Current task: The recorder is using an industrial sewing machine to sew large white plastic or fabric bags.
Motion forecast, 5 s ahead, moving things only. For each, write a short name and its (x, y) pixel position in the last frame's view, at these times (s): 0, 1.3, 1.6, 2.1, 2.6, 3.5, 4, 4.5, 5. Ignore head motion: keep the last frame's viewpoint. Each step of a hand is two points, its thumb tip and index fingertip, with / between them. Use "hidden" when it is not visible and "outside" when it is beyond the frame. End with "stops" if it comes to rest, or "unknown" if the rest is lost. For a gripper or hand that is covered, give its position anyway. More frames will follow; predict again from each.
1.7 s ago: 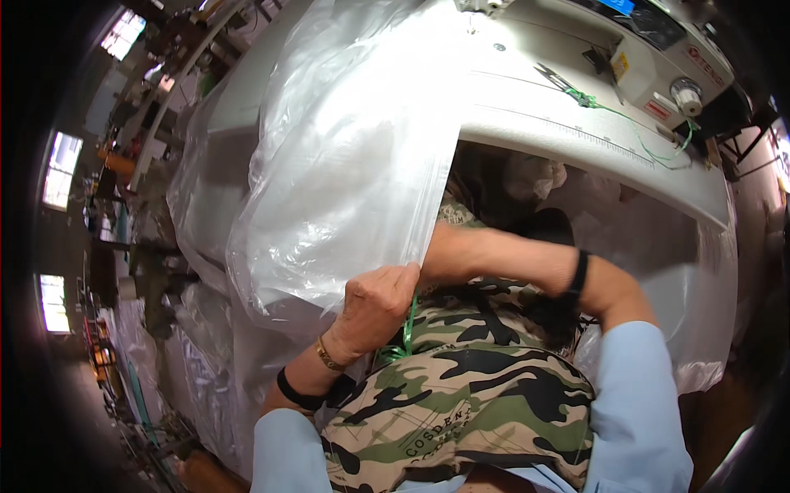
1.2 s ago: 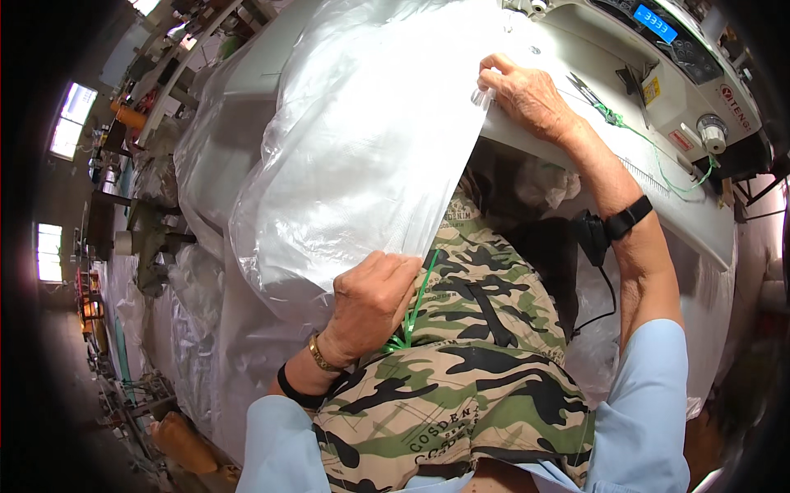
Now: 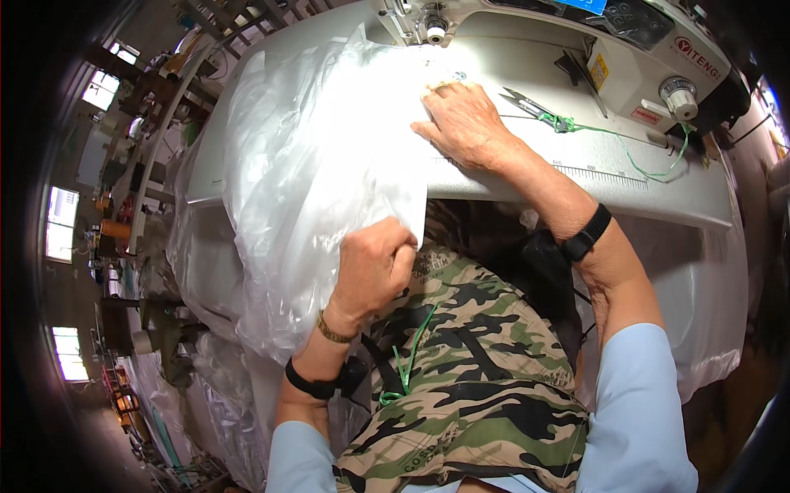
white bag with clear plastic liner: (331, 179) (321, 148) (300, 146) (290, 155) (307, 169) (307, 186) (309, 181) (310, 172) (309, 171)
left hand: (402, 243)/(407, 245) (283, 234)/(280, 213) (243, 193)/(237, 174) (387, 133)/(388, 122) (442, 197)/(437, 157) (457, 217)/(440, 124) (464, 198)/(453, 180) (465, 155)/(450, 154) (465, 163)/(459, 157)
right hand: (417, 124)/(432, 102) (441, 140)/(445, 109) (428, 158)/(425, 128) (446, 161)/(441, 126) (474, 173)/(482, 165) (489, 169)/(485, 158) (488, 164)/(489, 152) (490, 157)/(492, 141) (488, 161)/(487, 138)

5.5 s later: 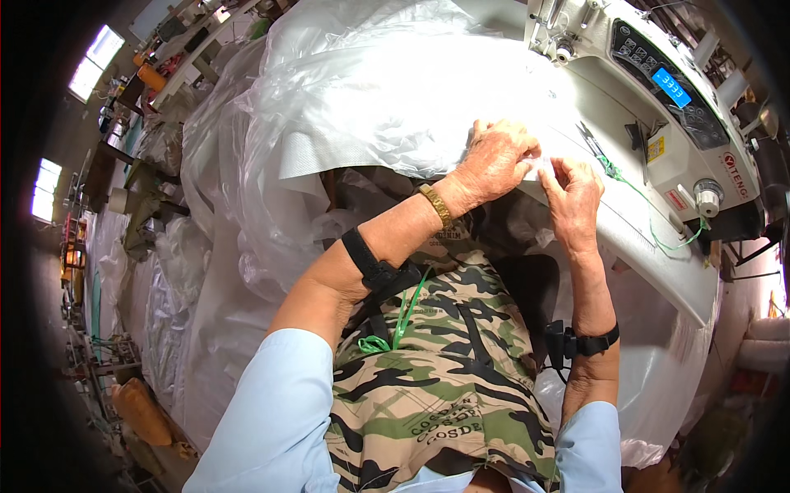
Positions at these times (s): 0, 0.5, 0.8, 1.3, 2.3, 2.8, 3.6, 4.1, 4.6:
white bag with clear plastic liner: (389, 99) (391, 101) (389, 103) (399, 98) (395, 54) (366, 60) (351, 56) (360, 48) (361, 62)
thread snips with green string: (592, 143) (592, 143) (592, 143) (592, 143) (592, 143) (592, 143) (542, 108) (516, 88) (595, 133)
left hand: (529, 167)/(532, 160) (525, 185)/(533, 164) (512, 181)/(525, 164) (513, 172)/(523, 163) (494, 105)/(501, 104) (496, 72)/(496, 69) (443, 63)/(449, 63) (449, 67)/(457, 56) (524, 109)/(525, 104)
right hand: (540, 173)/(548, 163) (533, 181)/(541, 165) (533, 186)/(538, 169) (532, 161)/(534, 144) (505, 122)/(515, 110) (512, 119)/(521, 104) (540, 119)/(551, 119) (518, 97)/(526, 100) (484, 160)/(505, 134)

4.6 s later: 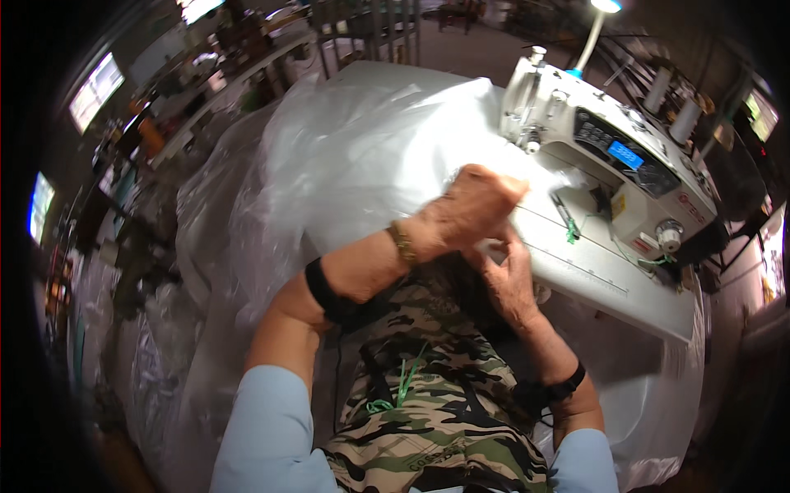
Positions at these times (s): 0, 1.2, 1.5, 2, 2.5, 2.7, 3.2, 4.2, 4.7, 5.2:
white bag with clear plastic liner: (364, 160) (395, 213) (439, 230) (462, 240) (474, 244) stops
white woven fabric sheet: hidden hidden (643, 431) (643, 431) (643, 431) (643, 431) (629, 427) (632, 424) (634, 411) (637, 407)
left hand: (504, 200)/(505, 196) (220, 209)/(211, 203) (230, 143)/(215, 139) (391, 156)/(391, 137) (387, 145)/(381, 133) (376, 137)/(372, 125) (369, 135)/(369, 121) (372, 140)/(368, 128) (378, 141)/(372, 129) (380, 144)/(375, 130)
right hand: (473, 247)/(488, 221) (647, 282)/(657, 265) (594, 274)/(591, 267) (583, 283)/(585, 275) (593, 461)/(616, 463) (607, 455)/(629, 459) (599, 470)/(590, 472) (584, 440)/(607, 423) (607, 434)/(614, 427) (656, 424)/(660, 419)

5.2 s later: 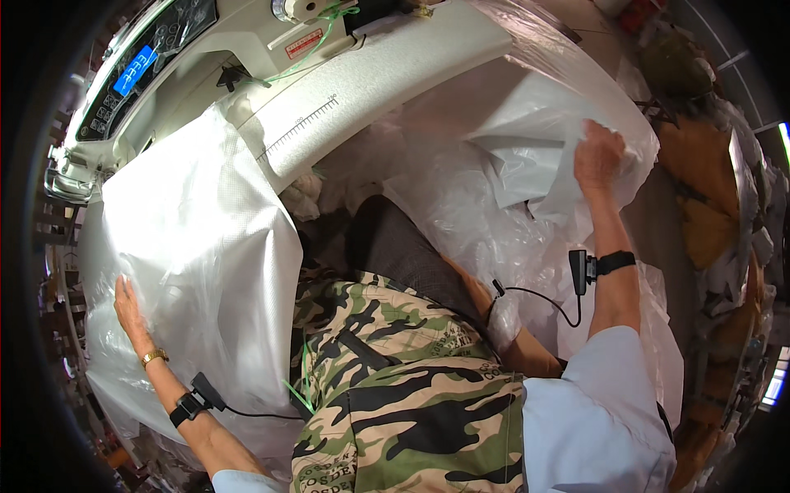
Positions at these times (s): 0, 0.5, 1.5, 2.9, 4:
white woven fabric sheet: (543, 142) (548, 151) (534, 151) (540, 133) (558, 157)
right hand: (583, 141)/(580, 132) (522, 199)/(522, 195) (523, 180)/(521, 173) (514, 122)/(511, 121) (478, 114)/(473, 108)

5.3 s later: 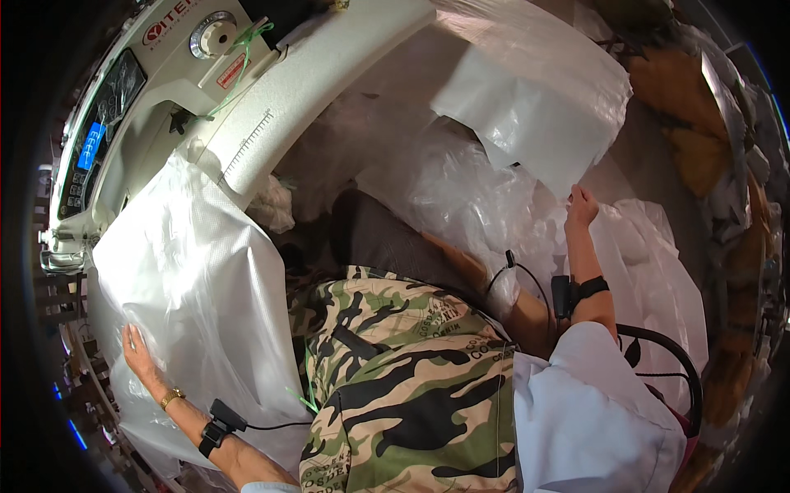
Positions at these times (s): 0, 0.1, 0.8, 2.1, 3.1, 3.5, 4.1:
white woven fabric sheet: (531, 117) (529, 113) (476, 129) (188, 75) (146, 319) (183, 343) (207, 359)
left hand: (131, 329)/(126, 324) (125, 335)/(117, 330) (327, 296)/(269, 199) (227, 291)/(219, 260) unknown
right hand: (574, 186)/(572, 187) (579, 179)/(577, 179) (495, 222)/(492, 208) unknown

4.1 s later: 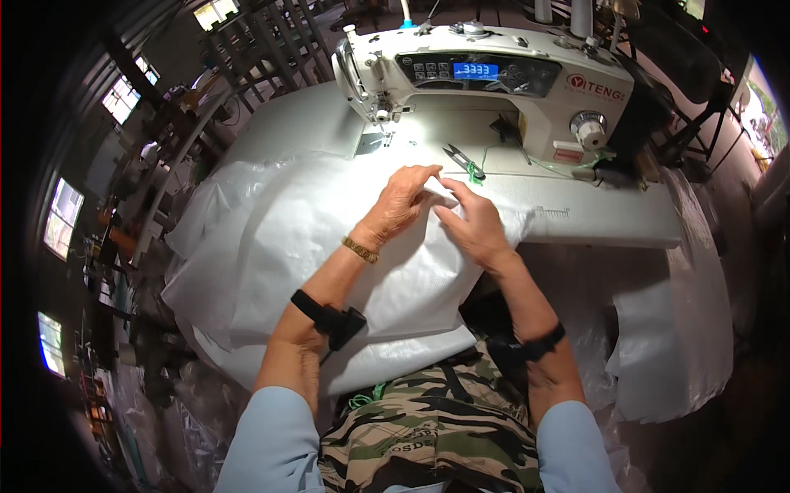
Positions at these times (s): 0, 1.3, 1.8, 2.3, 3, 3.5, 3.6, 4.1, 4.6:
white woven fabric sheet: (352, 265) (335, 305) (346, 309) (345, 311) (344, 314) (338, 306) (334, 306) (324, 309) (331, 287)
left hand: (429, 194)/(439, 168) (445, 220)/(439, 212) (441, 211)/(428, 196) (441, 208)/(427, 198) (454, 198)/(434, 198) (437, 195)/(411, 200) (433, 190)/(414, 198) (419, 179)/(404, 200) (404, 159)/(403, 161)
right hand: (447, 202)/(451, 185) (457, 202)/(454, 161) (480, 200)/(477, 192) (458, 207)/(480, 193) (460, 207)/(486, 193) (439, 226)/(434, 233) (440, 228)/(444, 209) (428, 236)/(424, 190) (423, 181)/(425, 188)

